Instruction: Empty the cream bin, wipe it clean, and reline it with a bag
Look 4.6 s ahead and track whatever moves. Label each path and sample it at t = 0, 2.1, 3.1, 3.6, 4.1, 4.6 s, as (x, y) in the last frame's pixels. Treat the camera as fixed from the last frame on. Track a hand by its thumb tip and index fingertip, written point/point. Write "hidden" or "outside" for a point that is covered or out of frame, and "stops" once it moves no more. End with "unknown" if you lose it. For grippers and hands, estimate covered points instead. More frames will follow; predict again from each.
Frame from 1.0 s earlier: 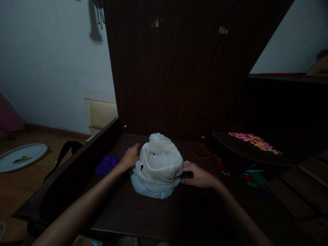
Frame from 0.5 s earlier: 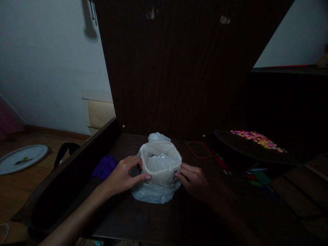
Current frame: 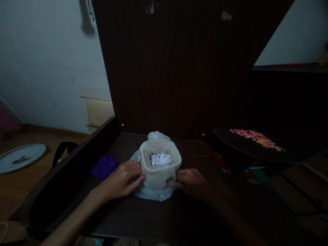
white plastic liner bag: (157, 172) (154, 176) (157, 179) (153, 181) (153, 181) (155, 179)
red-brown bin rim ring: (199, 148) (199, 148) (192, 141) (162, 158) stops
left hand: (144, 176)/(140, 183) (159, 181)/(144, 137) (150, 189)/(143, 138) (150, 176)/(149, 140) (151, 173)/(151, 147) (150, 174)/(150, 148)

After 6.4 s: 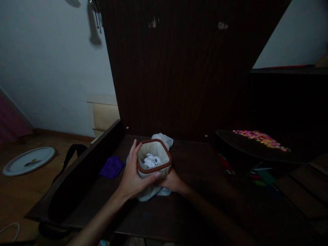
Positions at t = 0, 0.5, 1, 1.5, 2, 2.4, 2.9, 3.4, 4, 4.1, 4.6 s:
cream plastic bin: (154, 165) (151, 163) (150, 161) (147, 158) (134, 139) (130, 136) (129, 136) stops
white plastic liner bag: (153, 172) (151, 169) (152, 170) (149, 165) (136, 144) (132, 141) (132, 140) (126, 140) stops
red-brown bin rim ring: (154, 155) (151, 151) (150, 149) (147, 147) (133, 129) (128, 125) stops
crumpled white plastic bag: (163, 139) (163, 139) (163, 139) (163, 139) (163, 139) (163, 139) (162, 142) (147, 139) (150, 141) stops
left hand: (156, 172)/(142, 143) (159, 162)/(151, 145) (159, 163)/(152, 147) (150, 164)/(152, 160) (128, 139)/(132, 139) (123, 133)/(129, 133) (131, 144)/(139, 133) (135, 155)/(139, 152) (119, 165)/(120, 162) (119, 164)/(121, 161) (148, 161)/(150, 156)
right hand: (151, 186)/(154, 155) (148, 185)/(152, 157) (161, 154)/(159, 137) (164, 157)/(162, 143) (165, 165)/(165, 154) (164, 167)/(164, 155) (158, 150)/(163, 139) (144, 148)/(144, 141) (157, 158)/(156, 145) (158, 160)/(157, 147) (180, 170)/(177, 159)

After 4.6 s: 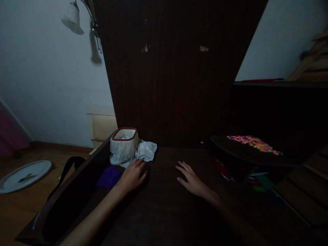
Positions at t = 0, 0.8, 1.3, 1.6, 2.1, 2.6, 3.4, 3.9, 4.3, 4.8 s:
left hand: (145, 171)/(147, 165) (152, 165)/(155, 160) (157, 186)/(160, 172) stops
right hand: (177, 178)/(174, 167) (179, 181)/(176, 173) (172, 183)/(170, 172) stops

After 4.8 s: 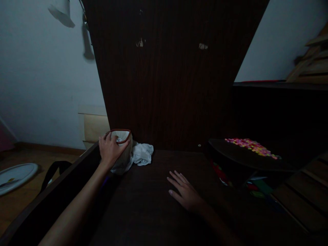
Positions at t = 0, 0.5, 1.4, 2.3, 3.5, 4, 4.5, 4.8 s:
cream plastic bin: (119, 148) (119, 148) (117, 143) (158, 168) (161, 178) (163, 178) (161, 178) (158, 179)
white plastic liner bag: (120, 153) (120, 153) (118, 148) (162, 178) (163, 187) (163, 188) (161, 189) (159, 191)
red-brown bin rim ring: (118, 137) (118, 135) (116, 130) (157, 153) (161, 163) (164, 165) (160, 166) (158, 168)
left hand: (128, 141)/(119, 138) (126, 142)/(111, 135) (124, 140)/(102, 129) (162, 168)/(142, 147) (155, 178)/(142, 160) (158, 183)/(145, 151) (159, 190)/(146, 148) (156, 193)/(144, 149)

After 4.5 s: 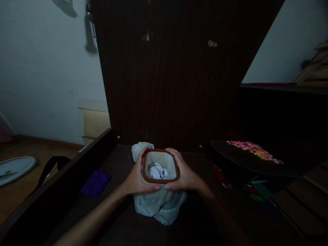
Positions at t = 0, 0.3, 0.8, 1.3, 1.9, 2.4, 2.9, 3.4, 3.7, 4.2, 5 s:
red-brown bin rim ring: (161, 166) (160, 166) (159, 166) (159, 166) (159, 166) (160, 165) (150, 164) (143, 167) hidden hidden (192, 165)
left hand: (159, 190)/(147, 147) (157, 194)/(145, 148) (158, 193)/(145, 149) (157, 201)/(144, 151) (159, 195)/(149, 154) stops
right hand: (164, 191)/(164, 149) (166, 193)/(157, 153) (165, 193)/(161, 161) (165, 194)/(161, 161) (166, 194)/(160, 162) (166, 191)/(162, 162) (166, 181)/(164, 157) (167, 176)/(165, 157) (167, 170)/(165, 154) (173, 158)/(168, 145) (192, 176)/(193, 161)

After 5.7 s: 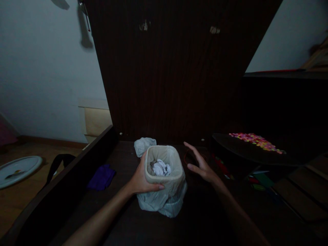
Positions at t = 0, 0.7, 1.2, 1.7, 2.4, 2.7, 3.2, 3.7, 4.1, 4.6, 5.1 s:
white plastic liner bag: (162, 182) (160, 182) (160, 182) (160, 181) (161, 171) (162, 169) (161, 161) (167, 151) (166, 145) (168, 144) (165, 139)
left hand: (163, 189)/(151, 149) (145, 192)/(146, 146) (136, 175)/(135, 174) (143, 176)/(141, 179) (141, 170)/(143, 152) (144, 177)/(141, 149) (138, 175)/(137, 149) (144, 136)/(144, 125) (163, 133)/(148, 121) (159, 133)/(159, 128) (177, 144)/(173, 131)
right hand: (188, 165)/(184, 144) (185, 189)/(178, 155) (184, 182)/(185, 182) (181, 175)/(178, 173) (181, 173)/(178, 161) (178, 179)/(181, 154) (186, 181)/(190, 147) (178, 167)/(182, 139) (163, 162)/(172, 126) (183, 126)/(183, 124) (175, 127)/(166, 129)

